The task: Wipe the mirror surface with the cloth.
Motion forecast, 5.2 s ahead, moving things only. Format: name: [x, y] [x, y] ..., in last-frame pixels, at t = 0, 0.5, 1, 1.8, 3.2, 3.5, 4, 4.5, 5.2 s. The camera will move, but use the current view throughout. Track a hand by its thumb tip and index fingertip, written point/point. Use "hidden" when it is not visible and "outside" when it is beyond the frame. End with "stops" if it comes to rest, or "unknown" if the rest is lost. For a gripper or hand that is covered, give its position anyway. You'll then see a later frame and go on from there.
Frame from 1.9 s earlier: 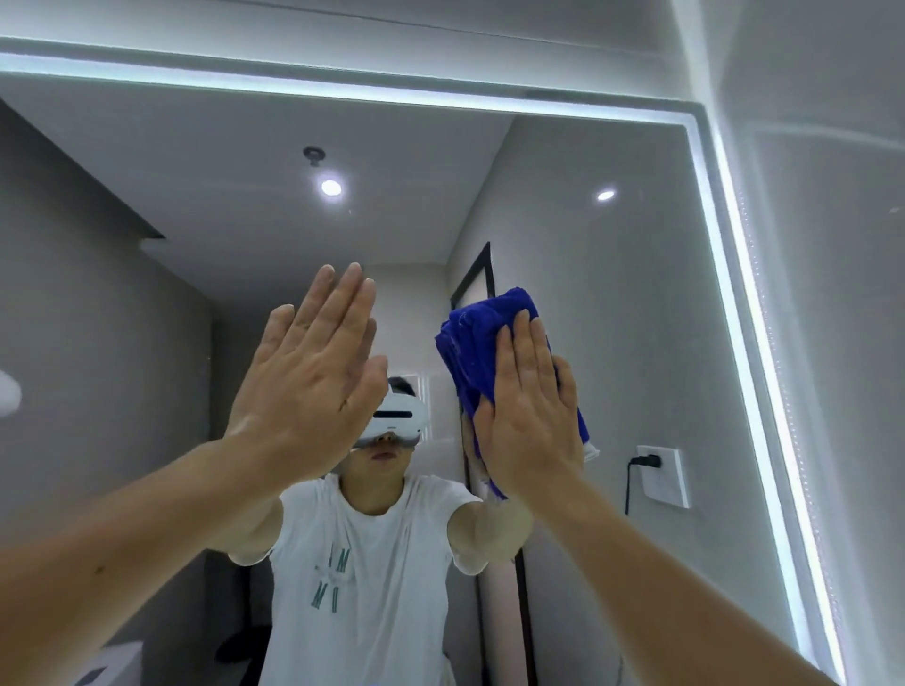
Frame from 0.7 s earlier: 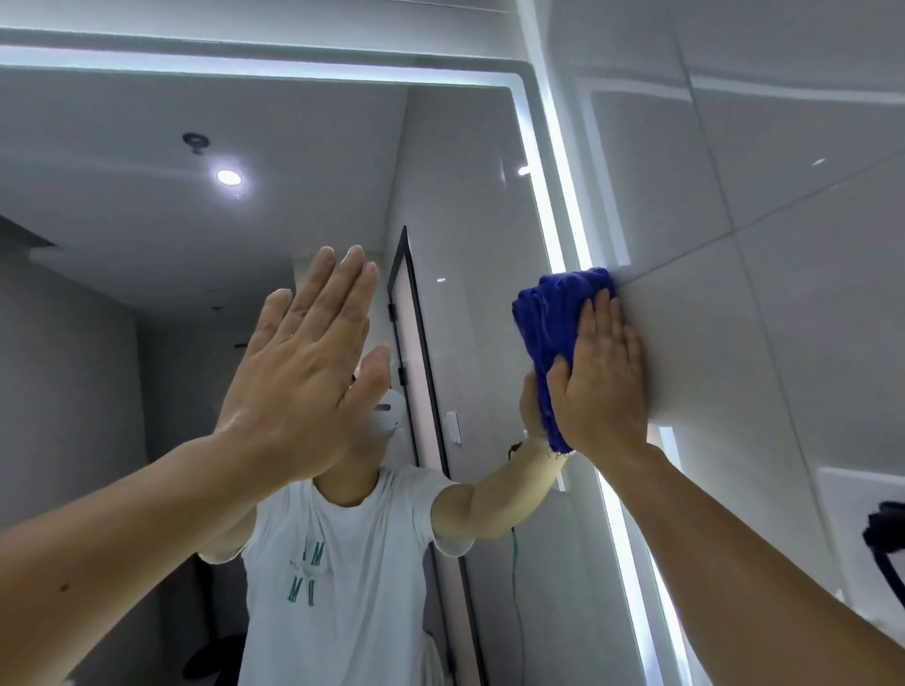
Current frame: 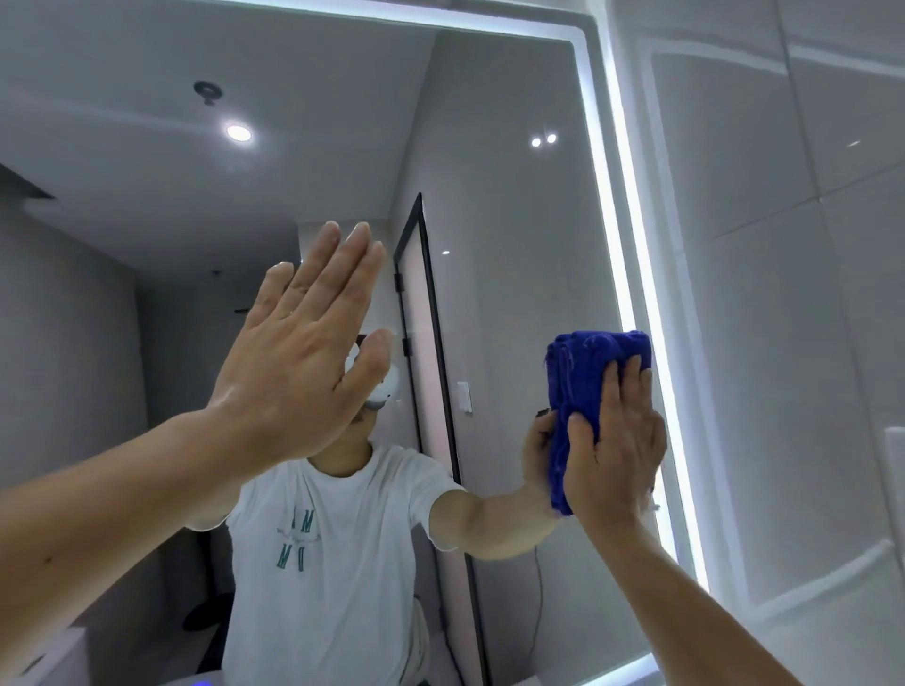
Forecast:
folded blue cloth: [602, 407] [455, 435] [265, 503] outside outside outside outside outside outside
left hand: [382, 323]/[370, 246] [218, 384]/[215, 295] outside outside unknown
right hand: [586, 412]/[615, 359] [430, 446]/[471, 387] [229, 520]/[272, 449] outside outside outside outside outside outside

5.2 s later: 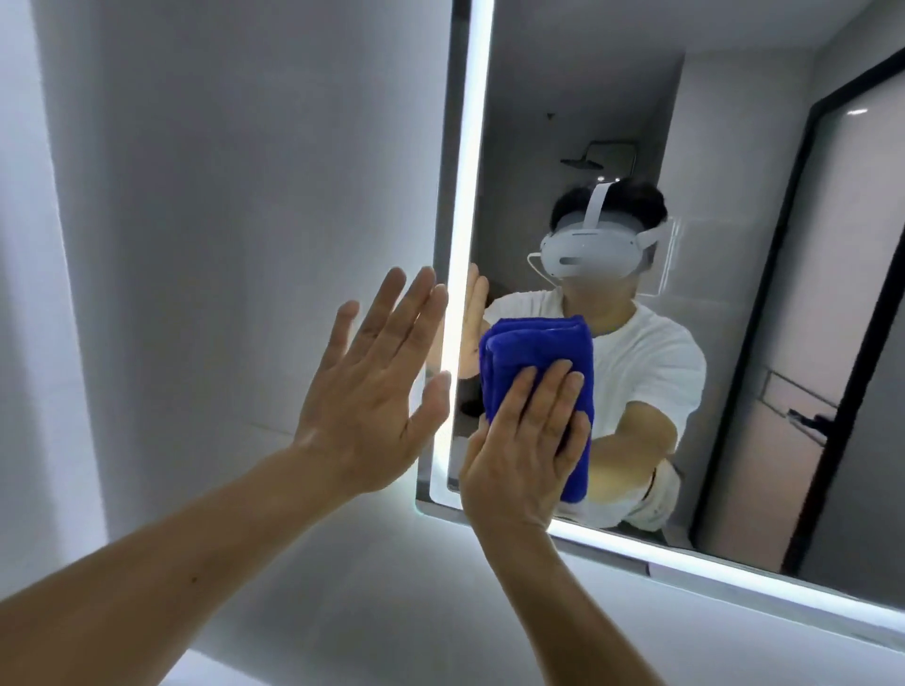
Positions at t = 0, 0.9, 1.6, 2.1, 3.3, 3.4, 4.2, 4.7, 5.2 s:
folded blue cloth: [537, 400] [568, 505] [870, 572] outside outside outside outside outside outside
left hand: [447, 367]/[438, 289] [568, 422]/[566, 333] [898, 508]/outside outside outside outside outside outside outside
right hand: [501, 413]/[543, 365] [554, 540]/[559, 489] [840, 628]/[882, 562] outside outside outside outside outside outside

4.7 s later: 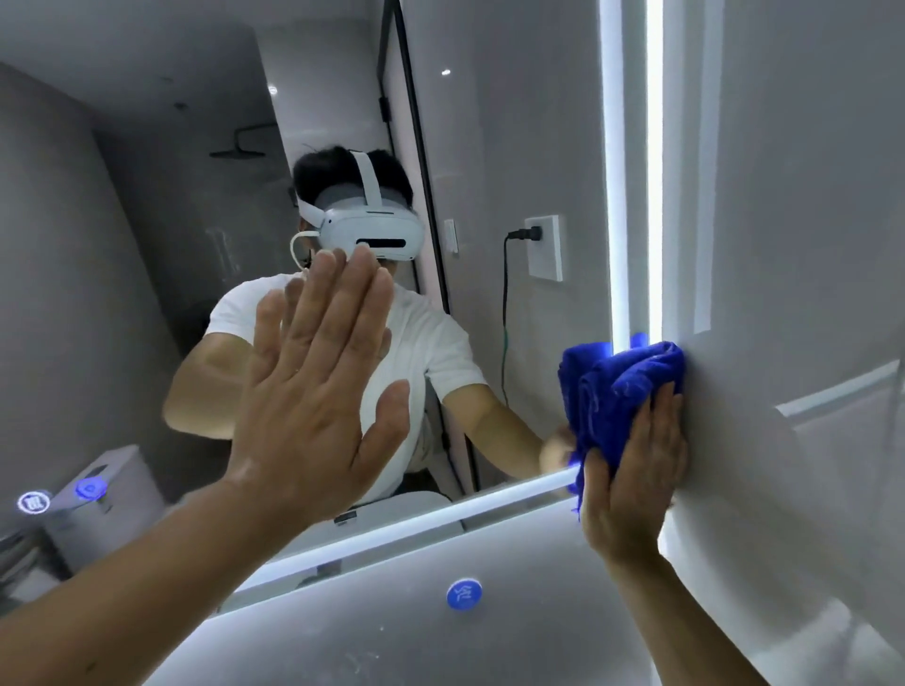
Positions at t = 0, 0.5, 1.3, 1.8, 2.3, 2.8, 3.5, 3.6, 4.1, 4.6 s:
folded blue cloth: [626, 410] [474, 475] [273, 535] [270, 542] [34, 610] outside outside outside outside outside
left hand: [398, 364]/[370, 265] [194, 437]/[162, 335] outside outside outside outside outside outside unknown
right hand: [600, 448]/[651, 390] [440, 507]/[494, 462] [229, 584]/[292, 514] [229, 586]/[288, 522] outside/[45, 599] outside outside outside outside outside

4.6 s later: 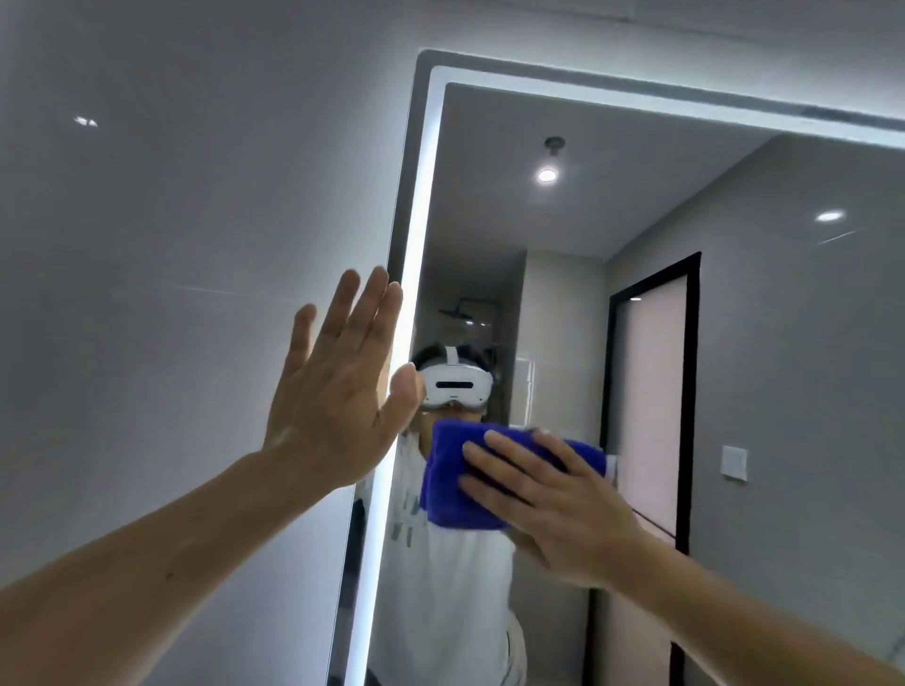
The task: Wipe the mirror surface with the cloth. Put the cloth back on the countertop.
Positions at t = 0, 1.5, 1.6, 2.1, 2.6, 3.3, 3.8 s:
folded blue cloth: [512, 478] [467, 324] [459, 370] [436, 597] outside hidden hidden
left hand: [411, 358]/[393, 283] [384, 336]/[373, 261] [383, 369]/[370, 294] [312, 633]/[301, 528] outside unknown
right hand: [507, 516]/[469, 469] [430, 354]/[439, 301] [416, 405]/[432, 348] [437, 656]/[413, 583] outside unknown

